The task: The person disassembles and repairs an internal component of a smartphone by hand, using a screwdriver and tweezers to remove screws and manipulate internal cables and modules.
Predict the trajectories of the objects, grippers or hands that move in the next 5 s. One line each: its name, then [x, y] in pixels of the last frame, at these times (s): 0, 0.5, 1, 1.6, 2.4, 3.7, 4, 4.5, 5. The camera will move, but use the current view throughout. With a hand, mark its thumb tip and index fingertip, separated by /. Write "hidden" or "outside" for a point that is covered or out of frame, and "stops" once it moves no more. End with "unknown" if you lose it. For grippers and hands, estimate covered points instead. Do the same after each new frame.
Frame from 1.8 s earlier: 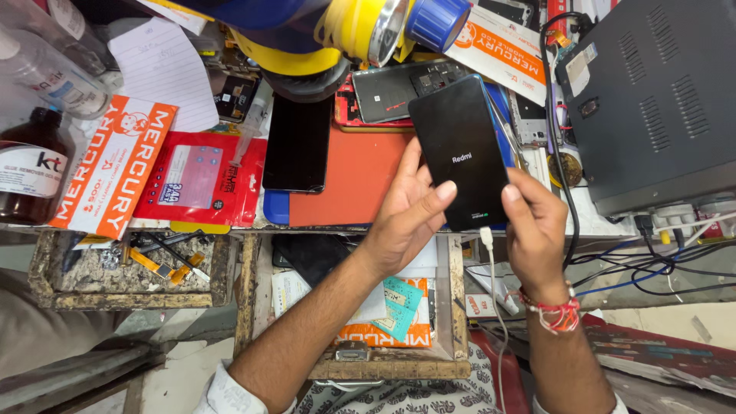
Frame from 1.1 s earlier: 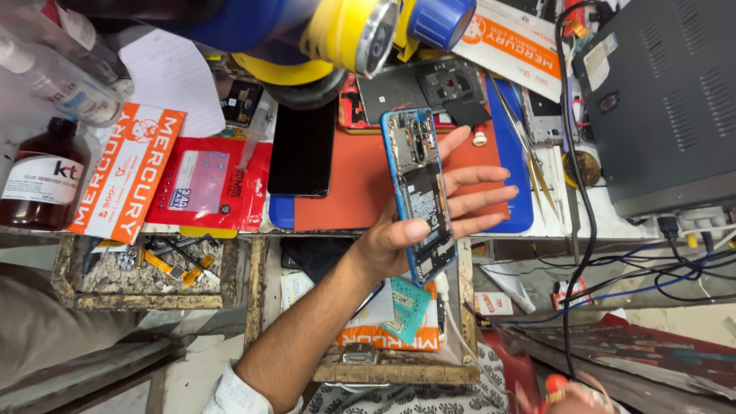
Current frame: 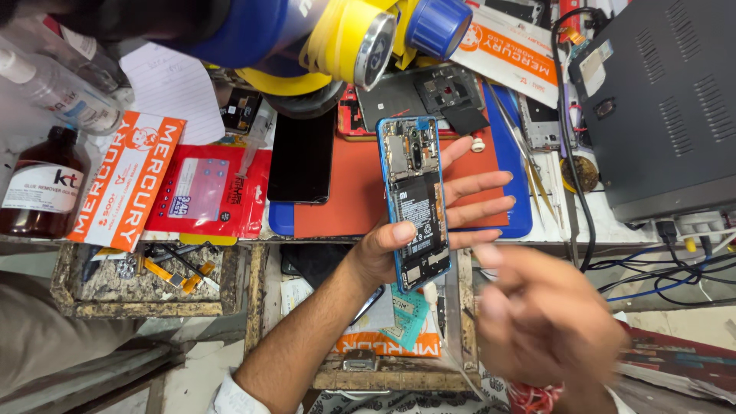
blue Redmi smartphone with open back: [414, 204] [409, 196] [414, 196] [420, 193] [424, 196] [423, 193] [422, 196] [434, 205] [462, 196]
left hand: [406, 230]/[467, 137] [386, 207]/[474, 142] [388, 217]/[477, 148] [391, 211]/[481, 155] [396, 212]/[484, 160] [397, 203]/[484, 159] [400, 209]/[480, 163] [432, 236]/[445, 140] [486, 243]/[460, 152]
right hand: [486, 276]/[526, 283] [537, 168]/[520, 205] [476, 171]/[496, 203] [473, 173]/[484, 202] [470, 177]/[488, 204] [472, 177]/[490, 207] [482, 174]/[492, 207] [501, 212]/[485, 202] [505, 193]/[496, 180]

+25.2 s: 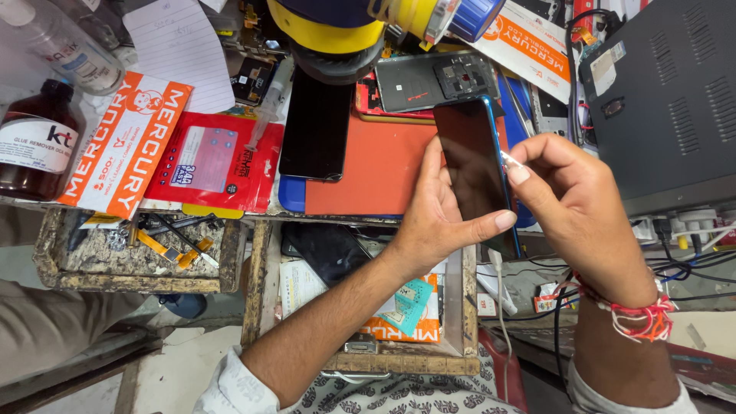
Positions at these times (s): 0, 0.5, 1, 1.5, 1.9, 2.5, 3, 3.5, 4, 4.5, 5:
blue Redmi smartphone with open back: [476, 178] [477, 178] [472, 175] [472, 168] [477, 155] [478, 149] [477, 151] [480, 154] [499, 153] [434, 191] [433, 189]
white charging cable: [503, 325] [503, 325] [503, 325] [503, 325] [520, 331] [529, 339] [524, 344] [518, 349] stops
left hand: [506, 221]/[474, 142] [506, 221]/[472, 133] [501, 218]/[464, 141] [502, 215]/[470, 136] [471, 186]/[442, 120] [471, 188]/[431, 120] [471, 187]/[432, 121] [475, 186]/[446, 116] [486, 189]/[477, 117] [401, 262]/[400, 224] [416, 229]/[392, 159]
right hand: [513, 171]/[509, 170] [523, 192]/[536, 180] [502, 197]/[507, 166] [505, 222]/[536, 181] [502, 239]/[515, 217] [505, 227]/[521, 222] [464, 323]/[470, 314] [511, 219]/[538, 185] [538, 201]/[556, 184] [475, 218]/[475, 214] [479, 216]/[470, 208]

